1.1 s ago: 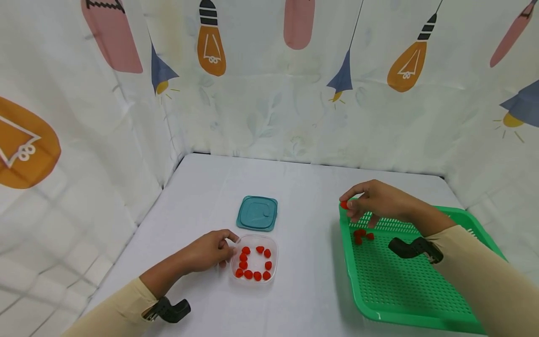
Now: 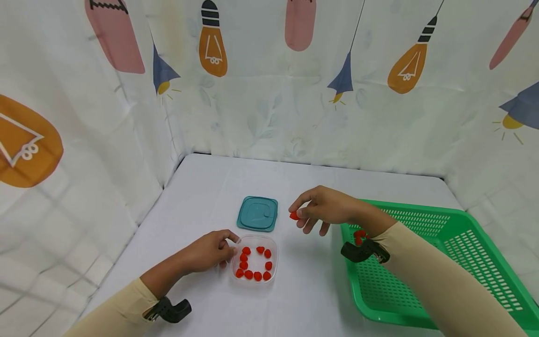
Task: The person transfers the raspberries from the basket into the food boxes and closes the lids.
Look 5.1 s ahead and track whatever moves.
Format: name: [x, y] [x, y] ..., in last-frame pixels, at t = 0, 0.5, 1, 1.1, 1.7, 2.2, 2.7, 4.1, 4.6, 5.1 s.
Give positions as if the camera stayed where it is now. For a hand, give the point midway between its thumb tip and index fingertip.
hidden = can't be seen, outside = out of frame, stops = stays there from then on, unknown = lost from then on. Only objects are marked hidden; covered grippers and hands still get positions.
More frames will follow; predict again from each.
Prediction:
red raspberry: [294, 215] [275, 229] [262, 259] stops
red raspberry: [358, 242] [358, 242] [358, 242] [358, 242] [358, 242] [358, 242] [358, 242] [359, 243] [359, 233] [361, 216]
right hand: [287, 217] [268, 231] [258, 239] [262, 237] [304, 221] [334, 219] [351, 222] [351, 245] [354, 233] [355, 216]

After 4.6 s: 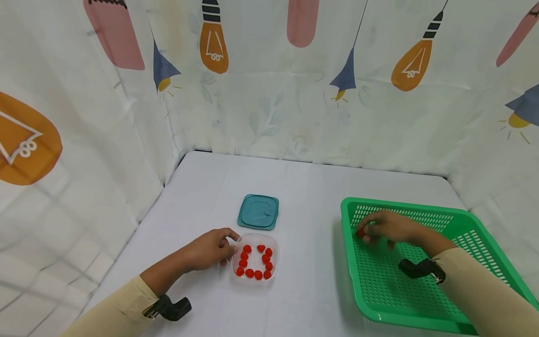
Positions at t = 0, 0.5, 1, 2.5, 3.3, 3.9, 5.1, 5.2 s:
red raspberry: [360, 232] [363, 215] [352, 208] [279, 230] [251, 266] stops
right hand: [355, 232] [357, 216] [345, 208] [268, 232] [308, 217] [353, 221] [351, 238] [351, 238]

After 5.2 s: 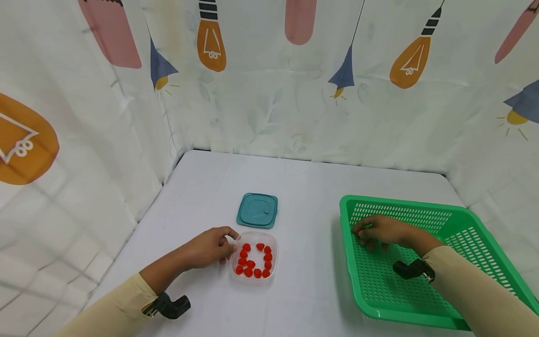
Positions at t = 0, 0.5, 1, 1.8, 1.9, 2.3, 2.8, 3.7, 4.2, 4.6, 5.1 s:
red raspberry: [356, 231] [359, 224] [360, 212] [330, 204] [322, 204] [300, 208] [274, 224] [260, 264] stops
right hand: [350, 236] [352, 225] [353, 212] [322, 205] [314, 205] [290, 209] [263, 228] [326, 215] [351, 239] [352, 247] [353, 249]

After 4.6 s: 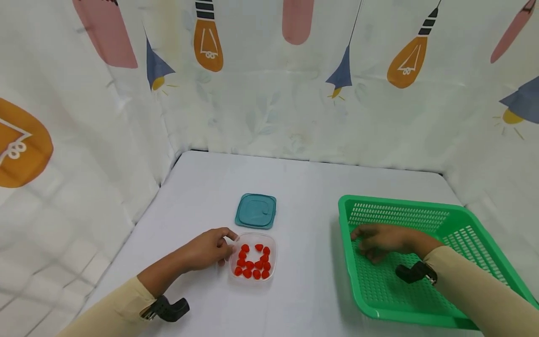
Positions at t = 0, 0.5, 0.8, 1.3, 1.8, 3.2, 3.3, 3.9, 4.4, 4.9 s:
red raspberry: [370, 235] [370, 235] [370, 235] [370, 235] [370, 235] [366, 242] [365, 242] [366, 234] [362, 217] [349, 202]
right hand: [350, 247] [352, 249] [353, 248] [362, 244] [366, 241] [358, 244] [358, 244] [359, 236] [355, 217] [341, 204]

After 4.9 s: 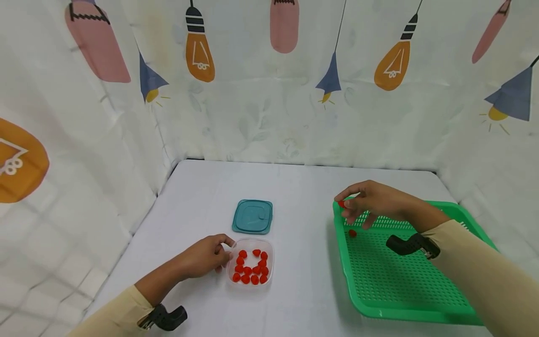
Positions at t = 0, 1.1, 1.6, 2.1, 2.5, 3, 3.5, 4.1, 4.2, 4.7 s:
red raspberry: [342, 203] [280, 221] [265, 251] [264, 268] stops
right hand: [334, 206] [271, 226] [255, 240] [293, 217] [333, 212] [347, 229] [346, 236] [351, 241] stops

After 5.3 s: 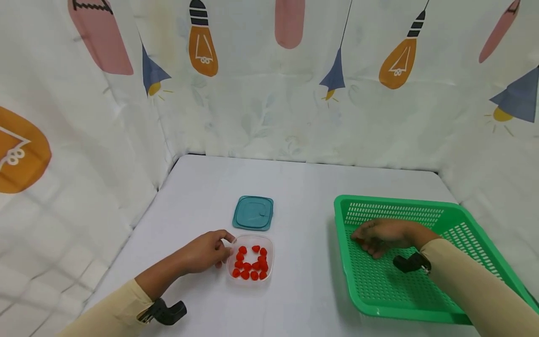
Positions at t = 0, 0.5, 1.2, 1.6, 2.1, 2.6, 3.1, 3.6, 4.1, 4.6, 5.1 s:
red raspberry: [355, 238] [356, 237] [355, 236] [354, 236] [355, 237] [355, 234] [356, 220] [347, 205] [317, 204] [289, 213] [269, 233]
right hand: [350, 240] [349, 236] [351, 239] [352, 241] [352, 241] [351, 238] [348, 221] [340, 207] [309, 206] [280, 216] [258, 235]

